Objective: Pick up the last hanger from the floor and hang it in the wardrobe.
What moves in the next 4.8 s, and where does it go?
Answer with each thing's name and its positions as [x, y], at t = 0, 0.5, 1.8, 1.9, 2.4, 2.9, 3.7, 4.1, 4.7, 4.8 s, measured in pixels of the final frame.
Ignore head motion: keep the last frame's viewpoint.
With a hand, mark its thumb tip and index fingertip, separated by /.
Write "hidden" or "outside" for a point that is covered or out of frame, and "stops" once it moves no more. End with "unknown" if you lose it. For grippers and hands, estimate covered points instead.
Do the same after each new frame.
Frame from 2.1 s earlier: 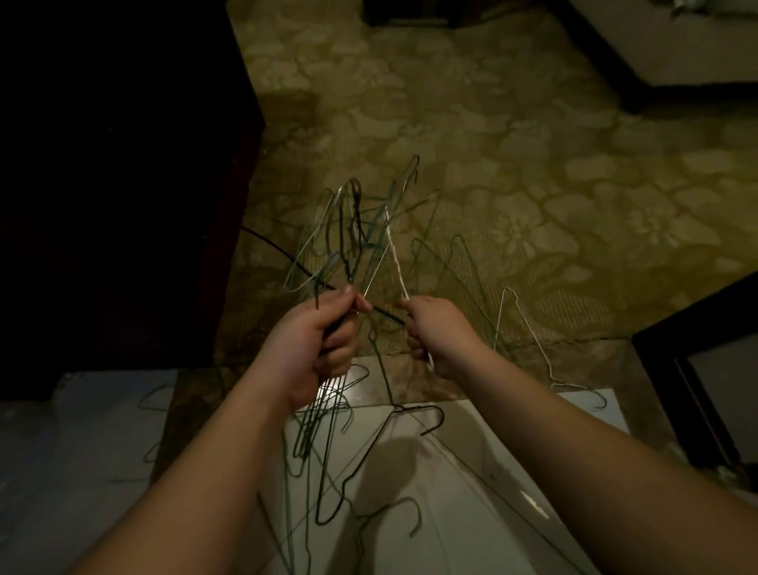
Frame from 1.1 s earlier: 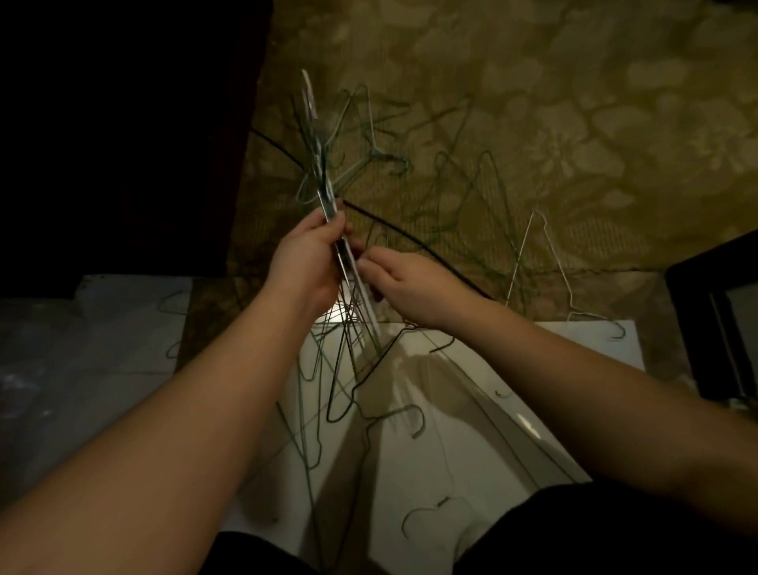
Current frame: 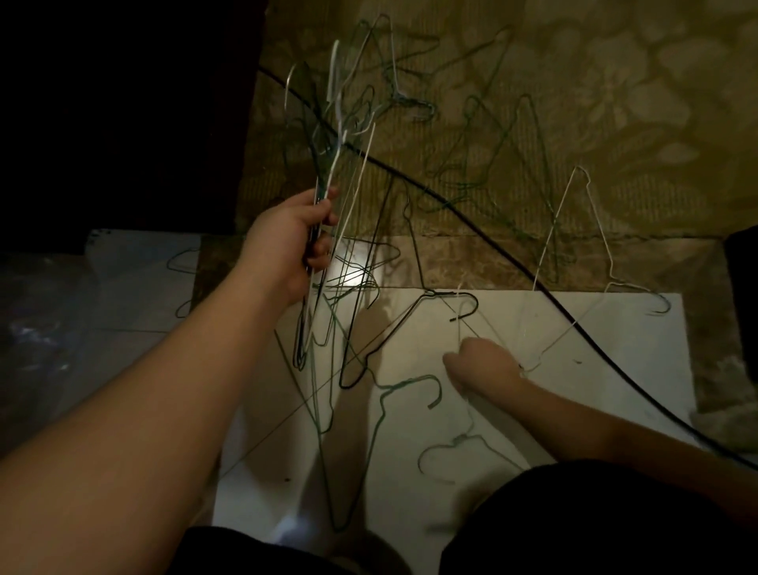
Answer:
bunch of wire hangers: [315, 225] [296, 249] [287, 272] [282, 271] [278, 214] [233, 185] [254, 176] [222, 134] hidden hidden
white wire hanger: [335, 231] [316, 255] [307, 278] [304, 277] [296, 212] [261, 181] [257, 176] [247, 132] hidden hidden
cream wire hanger: [495, 385] [432, 335] [427, 431] [425, 427] [426, 270] [502, 204] [451, 97] [454, 118] hidden hidden
green wire hanger: [346, 403] [346, 403] [346, 403] [342, 425] [310, 438] [434, 323] [512, 112] [472, 83] hidden hidden
black wire hanger: [391, 288] [391, 288] [437, 341] [439, 341] [488, 154] outside [488, 7] outside hidden hidden
left hand: [327, 209]/[341, 194] [311, 235]/[323, 221] [302, 253]/[317, 239] [296, 251]/[311, 238] [301, 170]/[290, 193] [252, 128]/[253, 145] [278, 101]/[286, 122] [238, 29]/[235, 71] unknown
right hand: [450, 355]/[462, 362] [409, 373]/[384, 326] [422, 381]/[414, 370] [422, 376]/[418, 369] [452, 211]/[444, 220] [525, 119]/[503, 124] [531, 73]/[495, 65] [540, 34]/[496, 55] unknown

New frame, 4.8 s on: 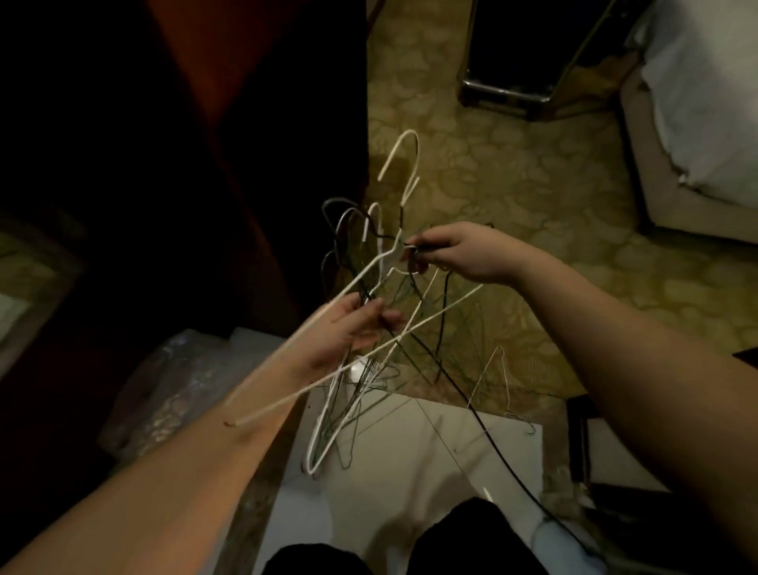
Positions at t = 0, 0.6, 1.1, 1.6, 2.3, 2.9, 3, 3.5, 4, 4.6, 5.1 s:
bunch of wire hangers: [349, 338] [236, 410] hidden hidden hidden hidden hidden hidden hidden hidden hidden
white wire hanger: [364, 350] [268, 446] hidden hidden hidden hidden hidden hidden hidden hidden hidden
cream wire hanger: [373, 308] [202, 34] hidden hidden hidden hidden hidden hidden hidden hidden hidden
green wire hanger: [409, 344] [440, 426] outside hidden hidden hidden hidden hidden hidden hidden hidden
black wire hanger: [420, 290] [343, 315] outside hidden hidden hidden hidden hidden hidden hidden hidden
left hand: [386, 304]/[390, 311] [302, 308]/[326, 302] unknown
right hand: [419, 256]/[397, 252] [372, 86]/[316, 65] [122, 330]/[75, 253] unknown

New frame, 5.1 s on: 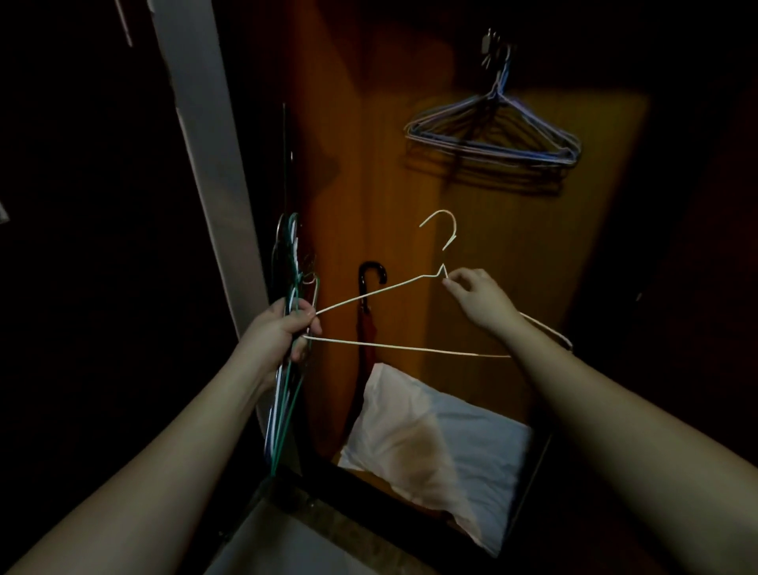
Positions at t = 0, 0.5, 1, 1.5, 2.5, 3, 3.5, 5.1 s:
bunch of wire hangers: [289, 350] [338, 257] [377, 175] [386, 155] [391, 160] [392, 164] [393, 171] [363, 270]
white wire hanger: [290, 356] [345, 277] [383, 192] [394, 169] [401, 173] [402, 177] [398, 187] [368, 276]
cream wire hanger: [438, 314] [469, 234] [494, 160] [487, 112] [492, 135] [496, 135] [492, 133] [489, 131]
green wire hanger: [291, 368] [347, 275] [387, 191] [397, 166] [404, 172] [405, 175] [401, 186] [372, 277]
black wire hanger: [291, 267] [328, 212] [367, 151] [379, 137] [385, 143] [385, 147] [387, 155] [383, 216]
left hand: [311, 312]/[312, 311] [348, 235]/[352, 235] [386, 158]/[389, 161] [392, 135]/[397, 137] [398, 142]/[401, 144] [400, 143]/[404, 146] [403, 152]/[407, 158] [388, 251]/[390, 256]
right hand: [446, 279]/[444, 279] [488, 204]/[482, 208] [511, 133]/[508, 141] [511, 82]/[507, 91] [494, 91]/[498, 108] [495, 93]/[505, 108] [500, 97]/[516, 97] [391, 225]/[392, 240]

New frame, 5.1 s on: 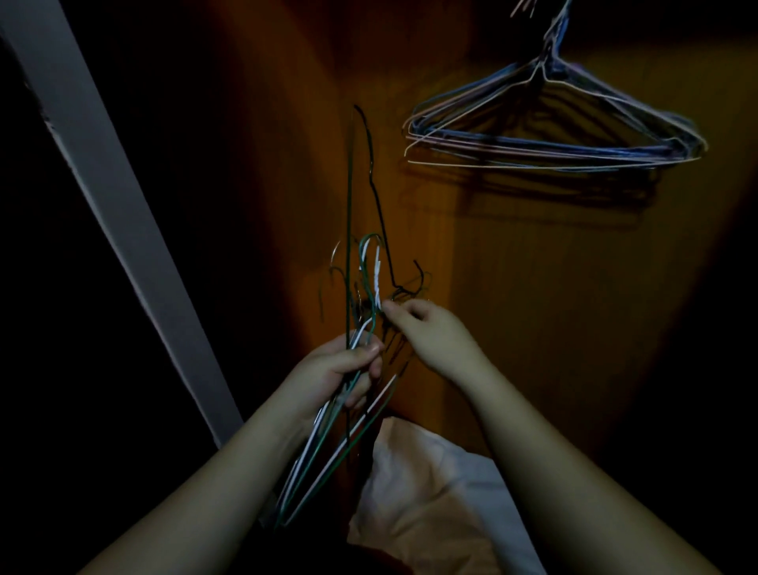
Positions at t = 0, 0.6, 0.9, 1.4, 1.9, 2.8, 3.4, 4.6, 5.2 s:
bunch of wire hangers: [340, 385] [338, 371] [342, 359] [370, 293] [375, 202] [369, 201] [373, 206] [329, 340] [343, 379]
white wire hanger: [348, 397] [344, 383] [351, 371] [385, 309] [393, 223] [383, 227] [384, 227] [341, 352] [367, 386]
green wire hanger: [355, 397] [441, 374] [512, 337] [557, 247] [578, 150] [547, 125] [544, 117] [558, 121] [558, 121]
black wire hanger: [370, 285] [342, 312] [339, 301] [358, 232] [360, 159] [363, 161] [367, 167] [365, 272] [404, 307]
left hand: [382, 345]/[385, 357] [361, 334]/[358, 349] [360, 302]/[363, 317] [382, 232]/[389, 247] [388, 134]/[395, 151] [388, 135]/[394, 154] [391, 137]/[395, 155] [353, 287]/[364, 299] [383, 334]/[395, 351]
right hand: [384, 301]/[388, 321] [437, 306]/[440, 322] [493, 295]/[491, 309] [561, 178]/[554, 190] [601, 54]/[590, 88] [552, 43]/[549, 69] [549, 41]/[552, 71] [390, 306]/[384, 315] [387, 310]/[392, 320]

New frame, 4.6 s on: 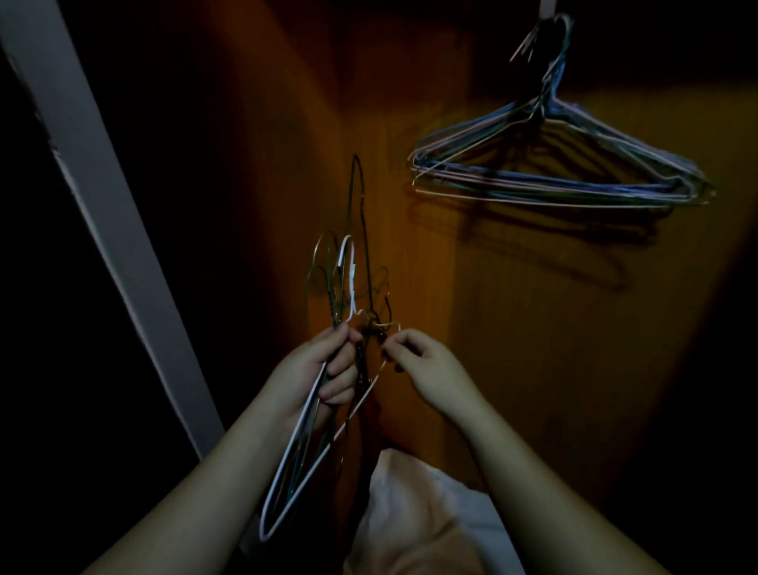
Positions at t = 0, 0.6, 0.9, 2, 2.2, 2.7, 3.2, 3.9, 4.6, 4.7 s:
bunch of wire hangers: [322, 379] [336, 423] [346, 422] [356, 409] [354, 409] [338, 411] [331, 403] [356, 381] [361, 384] [361, 384]
white wire hanger: [335, 391] [361, 429] [387, 424] [403, 397] [395, 397] [368, 397] [358, 405] [359, 379] [366, 391] [369, 391]
black wire hanger: [361, 308] [403, 348] [410, 372] [427, 354] [433, 356] [443, 359] [445, 372] [444, 367] [468, 359] [478, 337]
left hand: [349, 323]/[360, 337] [378, 374]/[391, 392] [394, 381]/[402, 391] [387, 365]/[397, 371] [382, 369]/[391, 378] [368, 370]/[380, 376] [358, 361]/[374, 363] [361, 338]/[369, 338] stops
right hand: [387, 343]/[380, 352] [383, 348]/[388, 358] [395, 350]/[399, 363] [453, 337]/[445, 344] [453, 342]/[437, 344] [479, 331]/[468, 339] [480, 343]/[469, 354] [467, 337]/[452, 351] [493, 318]/[479, 336] [500, 300]/[488, 321]

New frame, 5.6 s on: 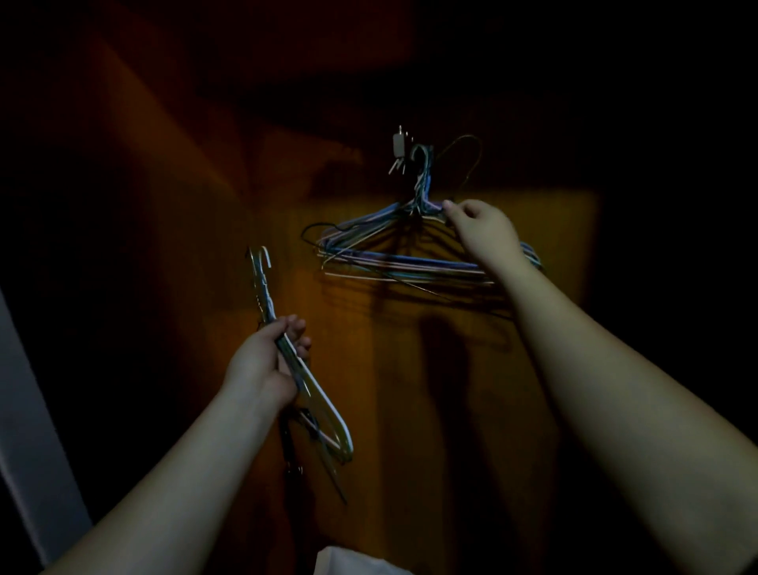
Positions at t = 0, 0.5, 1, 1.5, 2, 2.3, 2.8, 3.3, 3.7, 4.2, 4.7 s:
bunch of wire hangers: [294, 368] [296, 330] [287, 336] [283, 336] [286, 342] [256, 378] [230, 438] [251, 437] [231, 422] [250, 374] [277, 334]
white wire hanger: [306, 373] [307, 336] [304, 336] [301, 342] [299, 342] [278, 371] [251, 449] [287, 434] [369, 362] [451, 299] [450, 228]
black wire hanger: [426, 247] [420, 215] [417, 240] [424, 238] [428, 235] [428, 237] [424, 243] stops
left hand: [290, 319]/[301, 319] [294, 275]/[309, 277] [288, 280]/[306, 282] [287, 285]/[303, 287] [293, 286]/[310, 288] [283, 314]/[290, 322] [274, 373]/[286, 380] [299, 368]/[314, 378] [276, 360]/[289, 367] [268, 313]/[282, 316] [296, 270]/[311, 273]
right hand: [446, 199]/[447, 225] [432, 164]/[429, 184] [416, 187]/[417, 206] [416, 186]/[424, 203] [419, 184]/[434, 196] [406, 190]/[414, 192] [293, 348]/[290, 344] [306, 335]/[311, 357] [375, 286]/[374, 305] [440, 230]/[448, 254] [448, 167]/[452, 179]

